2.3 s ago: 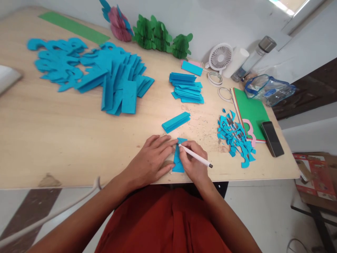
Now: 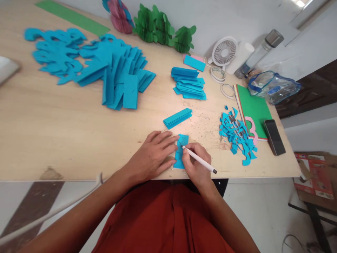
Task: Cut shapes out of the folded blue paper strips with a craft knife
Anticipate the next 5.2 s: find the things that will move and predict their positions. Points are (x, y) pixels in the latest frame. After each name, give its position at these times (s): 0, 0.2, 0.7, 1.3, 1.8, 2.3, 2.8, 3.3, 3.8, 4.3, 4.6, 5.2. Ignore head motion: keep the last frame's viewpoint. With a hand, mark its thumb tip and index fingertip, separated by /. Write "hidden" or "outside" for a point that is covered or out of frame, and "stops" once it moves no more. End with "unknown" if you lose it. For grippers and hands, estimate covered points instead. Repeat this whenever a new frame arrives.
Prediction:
right hand: (187, 149)/(184, 152) (187, 149)/(184, 152) (187, 150)/(184, 153) (185, 150)/(182, 153) (183, 151)/(180, 155) (183, 151)/(180, 154) (183, 151)/(180, 154) (187, 152)/(184, 154) (184, 156)/(181, 160) stops

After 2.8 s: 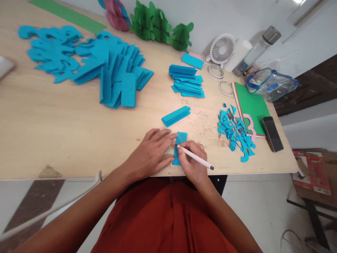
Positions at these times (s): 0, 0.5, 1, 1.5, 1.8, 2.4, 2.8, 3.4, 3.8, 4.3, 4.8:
white pen: (195, 157) (202, 157) (198, 162) (197, 162) (197, 162) (197, 162) (200, 161) (197, 161) (198, 162) stops
right hand: (182, 148)/(179, 151) (185, 149)/(183, 151) (183, 153)/(180, 157) (182, 153)/(179, 157) (182, 153)/(180, 157) (182, 153)/(179, 157) (183, 153)/(180, 156) (182, 152)/(179, 157) (183, 153)/(180, 157) (185, 154)/(181, 157) (185, 154)/(182, 157)

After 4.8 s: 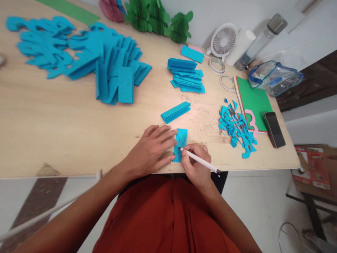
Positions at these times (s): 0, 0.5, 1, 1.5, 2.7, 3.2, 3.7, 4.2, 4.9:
white pen: (201, 160) (200, 161) (201, 163) (200, 166) (199, 167) (197, 166) (197, 164) (197, 165) (200, 162)
right hand: (186, 151)/(182, 154) (186, 151)/(183, 154) (186, 153)/(184, 156) (186, 156)/(184, 160) (185, 157)/(183, 162) (181, 157)/(179, 163) (181, 156)/(178, 163) (180, 156)/(178, 162) (183, 155)/(180, 160)

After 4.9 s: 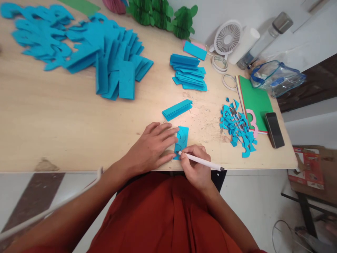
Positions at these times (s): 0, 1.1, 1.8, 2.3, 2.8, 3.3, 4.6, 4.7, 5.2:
white pen: (201, 161) (200, 161) (199, 161) (201, 161) (204, 161) (205, 160) (189, 162) (189, 163) (189, 159)
left hand: (175, 152)/(178, 142) (174, 152)/(179, 142) (174, 151)/(179, 142) (174, 152)/(178, 143) (175, 152)/(178, 143) (175, 152)/(179, 142) (173, 146)/(176, 144) stops
right hand: (184, 153)/(181, 158) (182, 154)/(180, 159) (182, 154)/(180, 159) (184, 154)/(181, 159) (187, 153)/(185, 158) (188, 151)/(186, 154) (186, 149)/(184, 139) stops

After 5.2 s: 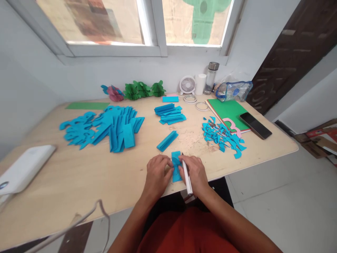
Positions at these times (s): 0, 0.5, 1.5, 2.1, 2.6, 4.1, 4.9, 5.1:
white pen: (186, 175) (197, 176) (204, 175) (205, 175) (204, 174) (197, 152) stops
curvy blue paper template: (177, 165) (181, 166) (184, 163) (186, 167) (186, 167) (181, 151) stops
folded blue paper strip: (177, 167) (177, 167) (179, 167) (152, 161) (125, 135) (118, 135) stops
left hand: (170, 168)/(172, 169) (162, 150)/(161, 146) (173, 159)/(174, 156) (140, 154)/(141, 155) (129, 135)/(132, 131) (165, 157)/(166, 155) (167, 157)/(167, 157) (168, 157)/(168, 156)
right hand: (181, 166)/(177, 159) (185, 165)/(183, 159) (188, 164)/(189, 158) (188, 163)/(189, 158) (187, 163)/(190, 158) (183, 147)/(184, 143) stops

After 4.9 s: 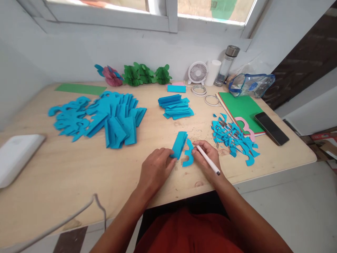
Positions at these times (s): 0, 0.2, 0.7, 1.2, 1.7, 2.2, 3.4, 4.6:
white pen: (208, 160) (207, 159) (203, 155) (194, 152) (179, 154) (175, 147) hidden (180, 147)
curvy blue paper template: (189, 154) (188, 154) (186, 150) (182, 148) (182, 148) (182, 148) (182, 148) (181, 151)
folded blue paper strip: (179, 146) (179, 146) (172, 149) (161, 154) (167, 160) stops
folded blue paper strip: (179, 144) (178, 144) (171, 146) (160, 152) (165, 158) (167, 158) hidden (168, 126)
left hand: (172, 159)/(173, 159) (173, 159)/(173, 158) (157, 154)/(161, 153) (146, 162)/(147, 165) (158, 172)/(159, 178) (162, 178)/(163, 185) (164, 179)/(165, 188) (159, 174)/(166, 171)
right hand: (192, 151)/(193, 146) (192, 151)/(192, 146) (190, 148)/(189, 142) (187, 144)/(186, 136) (172, 145)/(171, 141) (172, 147)/(170, 142) unknown

